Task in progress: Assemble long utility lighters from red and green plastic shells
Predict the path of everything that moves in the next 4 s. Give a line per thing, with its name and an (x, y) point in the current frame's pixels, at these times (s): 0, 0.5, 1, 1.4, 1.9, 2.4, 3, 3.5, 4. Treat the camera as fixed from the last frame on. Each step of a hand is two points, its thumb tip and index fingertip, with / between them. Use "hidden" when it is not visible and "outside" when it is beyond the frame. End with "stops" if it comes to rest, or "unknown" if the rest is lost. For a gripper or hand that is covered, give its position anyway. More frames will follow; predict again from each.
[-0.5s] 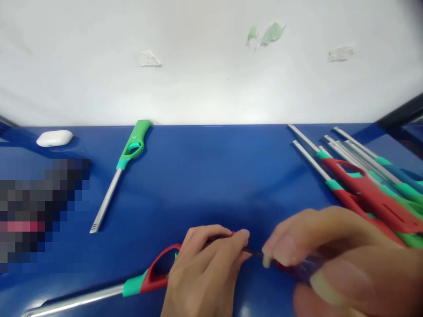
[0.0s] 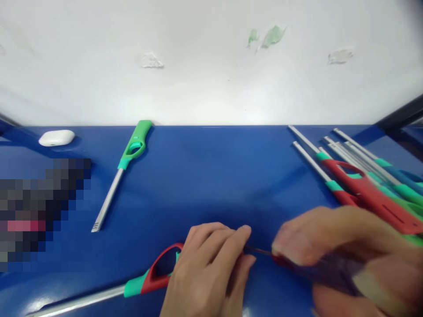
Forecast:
red long utility lighter with teal collar: (153, 279) (152, 282) (149, 285) (148, 287) (149, 282) (152, 279) stops
left hand: (240, 252)/(261, 239) (240, 248)/(253, 233) (243, 251)/(254, 230) (242, 251)/(255, 236) (240, 251)/(254, 229) (238, 251)/(253, 234) (237, 250)/(253, 233) (235, 249)/(252, 221) (236, 249)/(252, 223)

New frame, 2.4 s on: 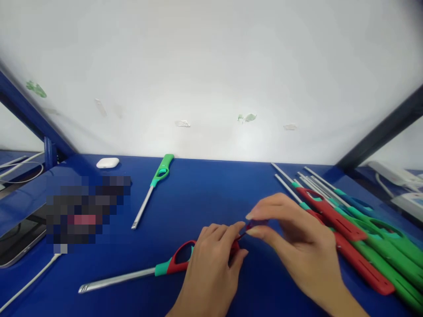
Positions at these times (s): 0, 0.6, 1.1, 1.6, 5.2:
red long utility lighter with teal collar: (175, 265) (174, 267) (174, 271) (174, 269) (223, 207)
small screwdriver with purple and red handle: (249, 226) (243, 232) (239, 220) (237, 234) (243, 192)
right hand: (254, 223)/(247, 215) (251, 230)/(246, 227) (251, 225)/(243, 221) (248, 233)/(241, 231) (228, 214)/(227, 213)

